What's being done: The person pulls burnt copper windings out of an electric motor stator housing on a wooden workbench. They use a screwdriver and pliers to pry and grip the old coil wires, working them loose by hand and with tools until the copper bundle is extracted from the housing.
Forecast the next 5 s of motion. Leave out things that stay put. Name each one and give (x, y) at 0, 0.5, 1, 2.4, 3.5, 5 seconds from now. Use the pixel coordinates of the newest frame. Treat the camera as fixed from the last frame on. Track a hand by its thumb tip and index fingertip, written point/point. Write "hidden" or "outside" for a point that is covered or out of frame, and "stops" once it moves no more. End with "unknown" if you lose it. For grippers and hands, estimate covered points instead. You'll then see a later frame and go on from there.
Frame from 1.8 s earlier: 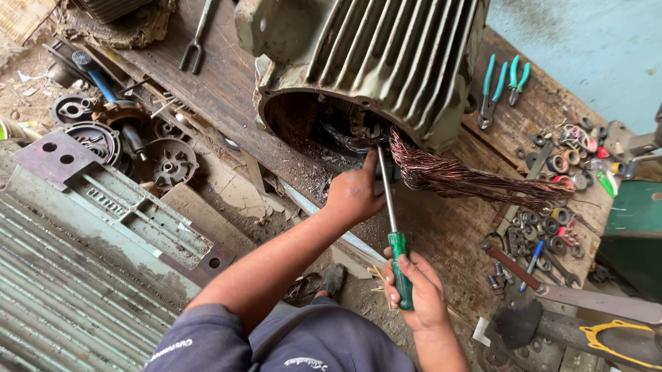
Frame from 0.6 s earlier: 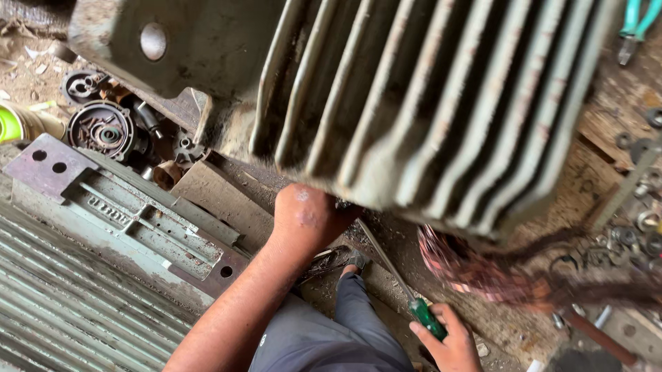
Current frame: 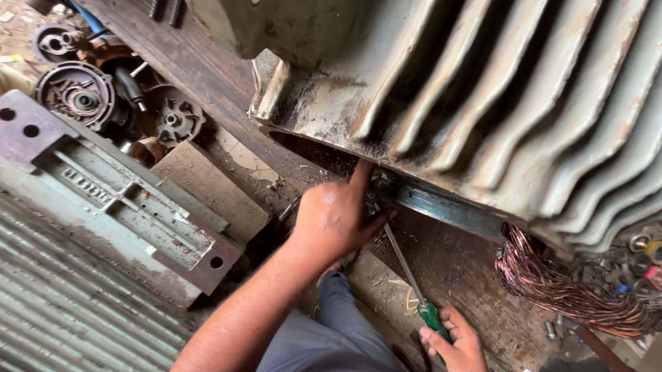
green-handled screwdriver: (418, 292) (419, 301) (418, 293) (411, 256) (417, 256) (394, 263)
left hand: (387, 217)/(363, 159) (405, 220)/(385, 174) (390, 175)/(384, 171) (393, 178)/(388, 149) (396, 194)/(397, 135) (427, 184)/(413, 113)
right hand: (425, 330)/(430, 321) (426, 336)/(430, 326) (426, 330)/(430, 321) (417, 288)/(425, 286) (420, 285)/(428, 282) (394, 281)/(404, 269)

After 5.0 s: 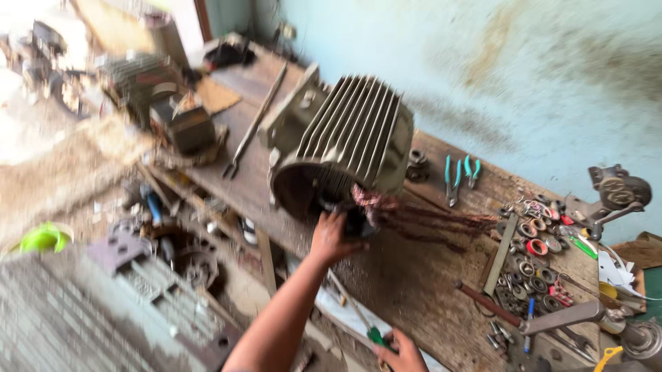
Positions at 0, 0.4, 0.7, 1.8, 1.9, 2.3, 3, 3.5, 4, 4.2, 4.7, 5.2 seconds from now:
green-handled screwdriver: (366, 324) (356, 331) (360, 349) (402, 367) (404, 362) (401, 338) (400, 352) (362, 324) (314, 283) (312, 278) (312, 277) (368, 268)
left hand: (367, 248)/(348, 209) (349, 258)/(337, 221) (316, 314)/(318, 284) (342, 266)/(351, 223) (341, 261)/(351, 221) (334, 262)/(348, 223) (325, 275)/(338, 235) (320, 270)/(322, 234) (318, 264)/(315, 268) (318, 258)/(315, 265) (312, 258)/(307, 261) (297, 195)/(276, 172)
right hand: (369, 340)/(376, 331) (365, 357)/(373, 355) outside/(375, 371) outside outside outside/(420, 369) outside (373, 361)/(373, 351) (313, 303)/(302, 306) (309, 296)/(297, 301) (310, 295)/(297, 301) (355, 294)/(359, 294)

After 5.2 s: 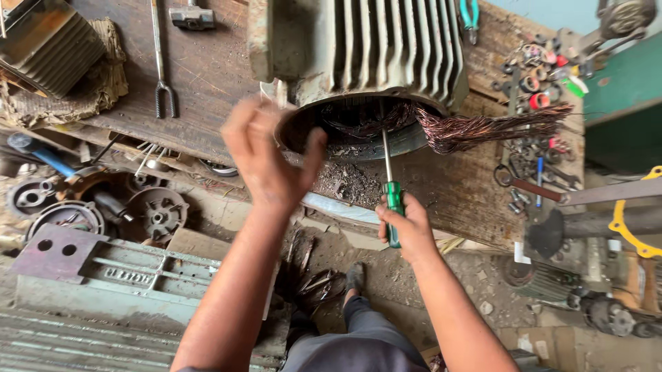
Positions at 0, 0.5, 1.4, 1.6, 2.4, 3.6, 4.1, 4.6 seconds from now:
green-handled screwdriver: (389, 174) (420, 153) (404, 145) (406, 148) (399, 160) (407, 155) (390, 152) (449, 255)
left hand: (315, 130)/(281, 107) (301, 112)/(273, 70) (342, 152)/(316, 132) (394, 178)/(375, 137) (416, 153)/(395, 112) (388, 159)/(368, 117) (386, 154)/(373, 112) (380, 195)/(373, 180)
right hand: (384, 206)/(384, 203) (429, 182)/(436, 177) (409, 185)/(419, 151) (412, 189)/(421, 155) (414, 183)/(407, 162) (421, 182)/(420, 172) (385, 182)/(385, 174) (452, 290)/(450, 274)

